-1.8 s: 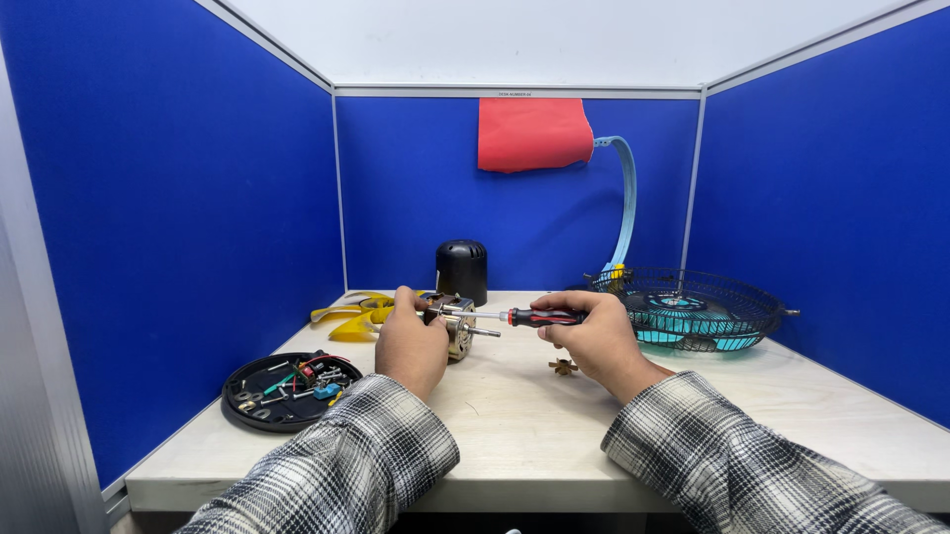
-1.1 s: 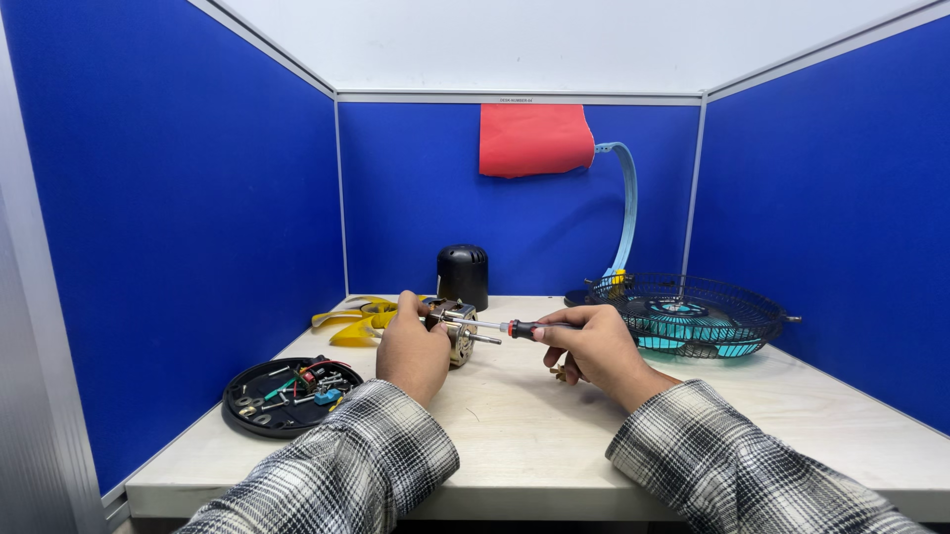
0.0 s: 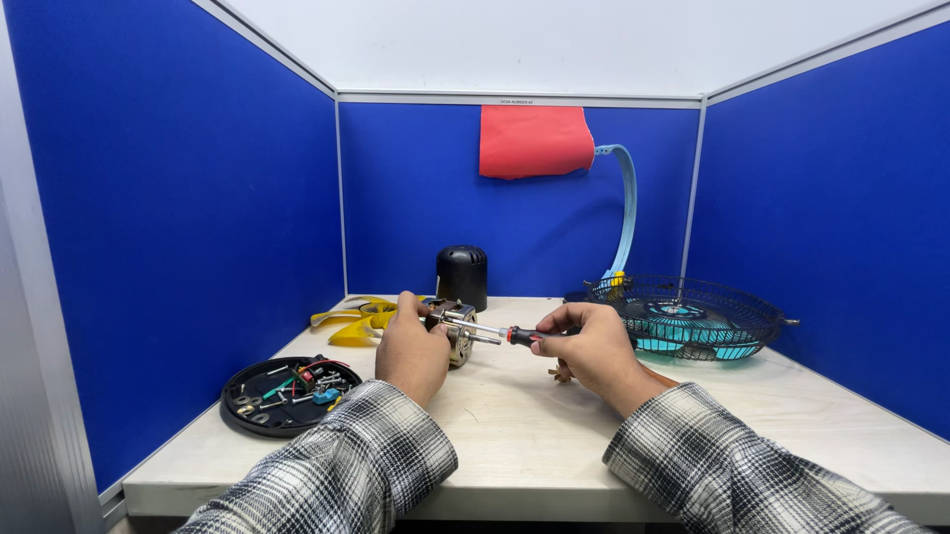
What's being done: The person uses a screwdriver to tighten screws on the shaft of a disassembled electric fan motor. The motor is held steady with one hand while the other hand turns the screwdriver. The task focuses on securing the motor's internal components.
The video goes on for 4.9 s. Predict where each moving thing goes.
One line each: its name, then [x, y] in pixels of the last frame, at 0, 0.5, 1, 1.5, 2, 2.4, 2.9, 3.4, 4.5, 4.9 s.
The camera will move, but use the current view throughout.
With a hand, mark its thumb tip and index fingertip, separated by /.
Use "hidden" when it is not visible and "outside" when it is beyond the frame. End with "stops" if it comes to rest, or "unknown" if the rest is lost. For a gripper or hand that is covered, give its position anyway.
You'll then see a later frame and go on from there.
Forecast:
left hand: [441, 325]/[423, 318] [441, 326]/[422, 317] [442, 326]/[425, 318] [441, 326]/[424, 318] [441, 329]/[425, 318] [482, 338]/[406, 313] [468, 354]/[415, 332] stops

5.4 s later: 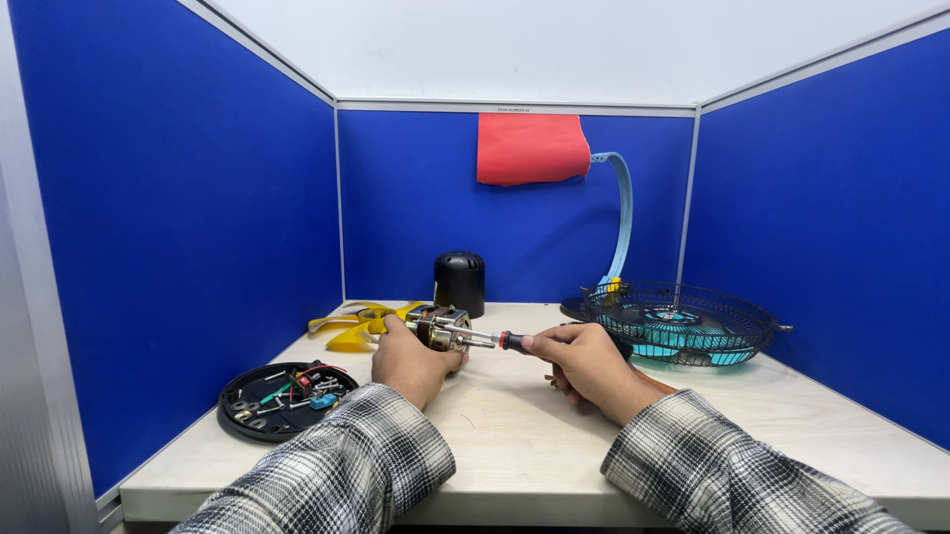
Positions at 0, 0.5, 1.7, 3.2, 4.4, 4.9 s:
right hand: [526, 341]/[533, 356] [532, 348]/[536, 331] [539, 340]/[551, 312] [537, 328]/[541, 321] [547, 313]/[546, 333] [544, 323]/[537, 343]

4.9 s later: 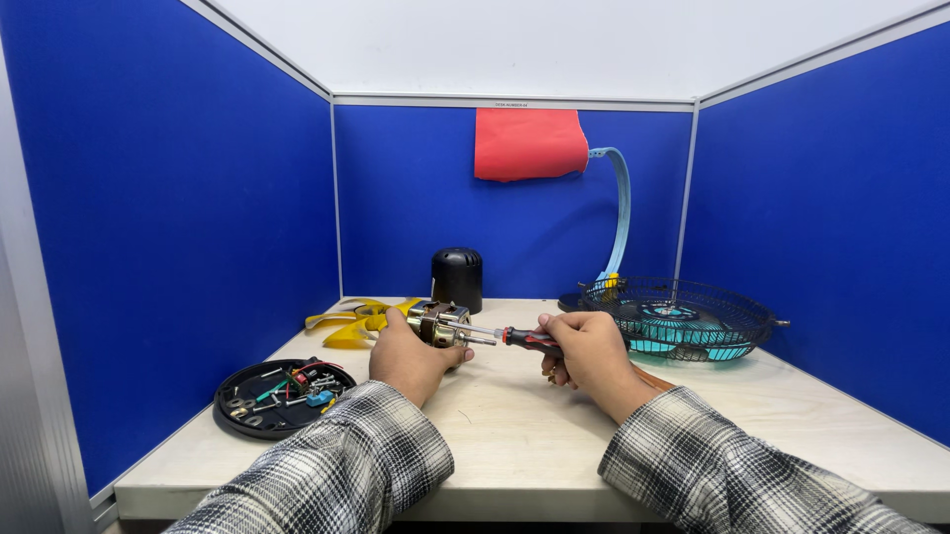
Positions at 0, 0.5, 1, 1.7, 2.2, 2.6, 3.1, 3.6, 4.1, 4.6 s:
red and black screwdriver: [515, 337] [517, 325] [503, 329] [508, 350] [508, 354] [506, 363] [511, 368] [499, 350] [508, 355] [504, 359]
right hand: [543, 320]/[537, 340] [540, 329]/[550, 315] [520, 336]/[513, 317] [524, 345]/[527, 371] [510, 364]/[524, 364] [507, 365]/[512, 385] [513, 353]/[496, 385] [498, 341]/[520, 363] [504, 372]/[511, 382] [504, 361]/[517, 371]

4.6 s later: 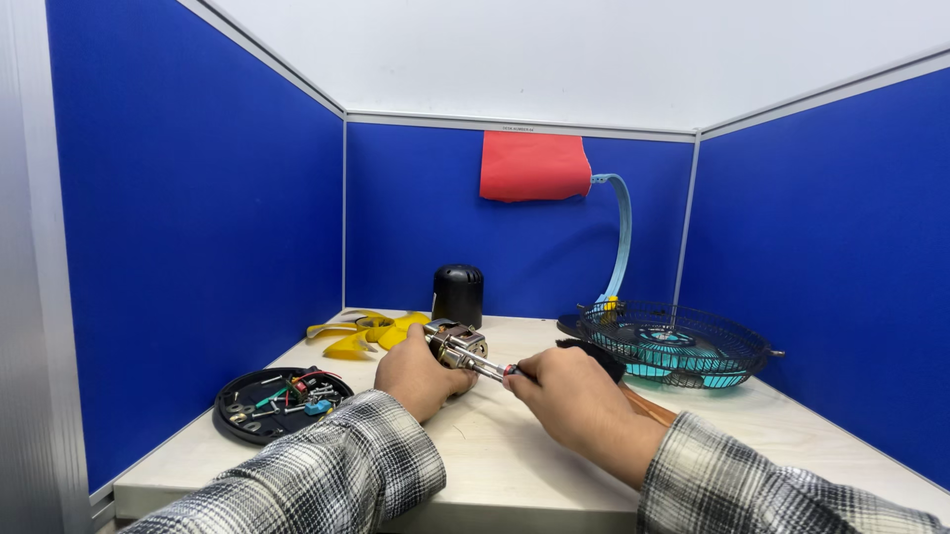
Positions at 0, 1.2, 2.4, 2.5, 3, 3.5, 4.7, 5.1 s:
red and black screwdriver: [509, 375] [512, 383] [531, 360] [535, 365] [534, 369] [528, 383] stops
left hand: [475, 382]/[428, 351] [473, 384]/[429, 349] [474, 346]/[422, 305] [475, 343]/[421, 309] [479, 368]/[444, 318] [419, 332]/[420, 326] [378, 340]/[370, 339] [509, 361]/[512, 346]
right hand: [509, 377]/[521, 388] [518, 362]/[511, 391] [534, 375]/[542, 364] [538, 381]/[545, 368] [535, 386]/[537, 374] [517, 396]/[527, 377] [520, 371]/[525, 365] [525, 348]/[521, 374]

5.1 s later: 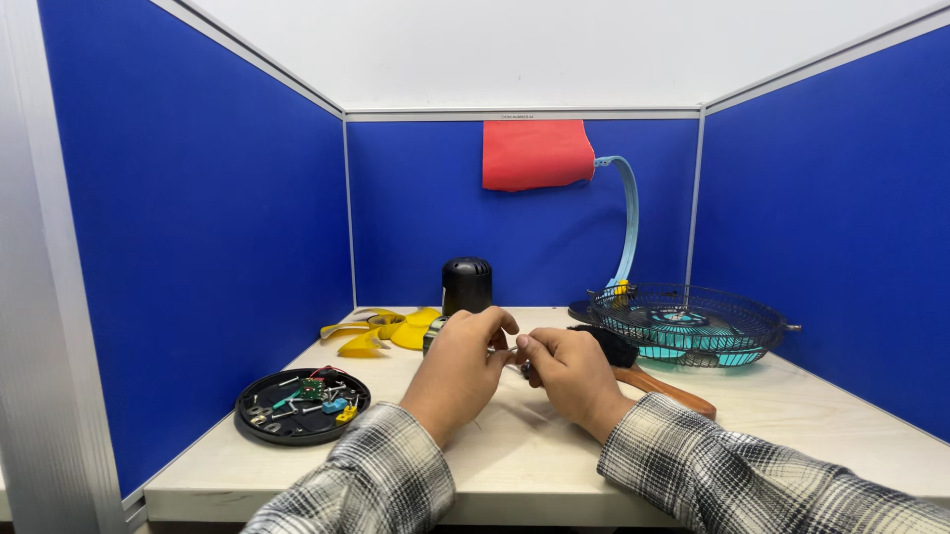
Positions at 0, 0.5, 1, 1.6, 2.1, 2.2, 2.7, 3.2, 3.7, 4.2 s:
left hand: [507, 350]/[510, 335] [511, 364]/[499, 327] [504, 357]/[503, 354] [505, 356]/[503, 356] [504, 354]/[501, 354] stops
right hand: [523, 337]/[522, 363] [531, 351]/[526, 358] [529, 350]/[524, 355] [523, 357]/[527, 359] [525, 350]/[529, 353] [523, 349]/[527, 349] [517, 355]/[526, 354] stops

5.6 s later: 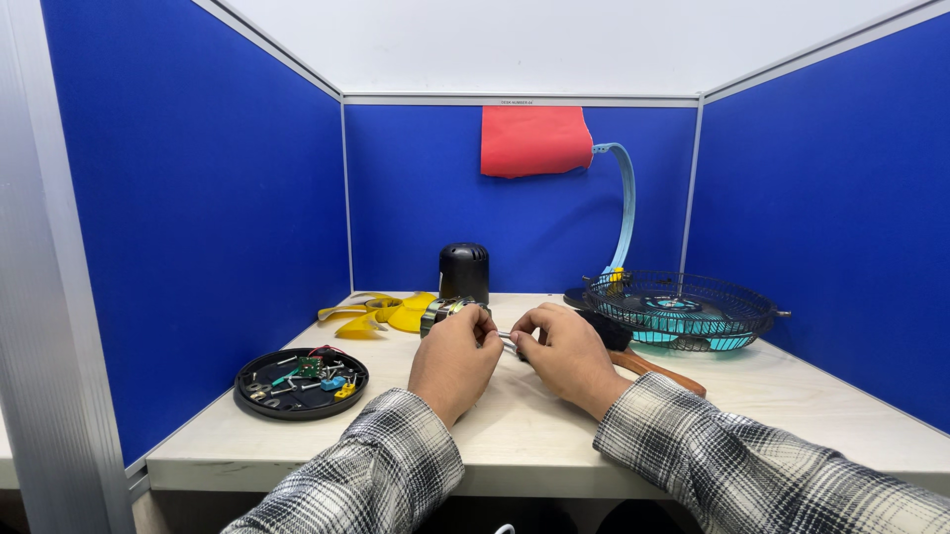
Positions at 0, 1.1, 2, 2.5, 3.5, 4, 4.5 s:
metal fan motor: [442, 313] [455, 332] [479, 340] stops
left hand: [496, 335]/[489, 336] [423, 309]/[427, 312] [458, 317]/[458, 318] stops
right hand: [514, 338]/[519, 340] [513, 343]/[518, 341] [500, 329]/[508, 327] [497, 330]/[501, 327] [494, 339]/[498, 324] [493, 346]/[495, 333] [493, 342]/[494, 332]

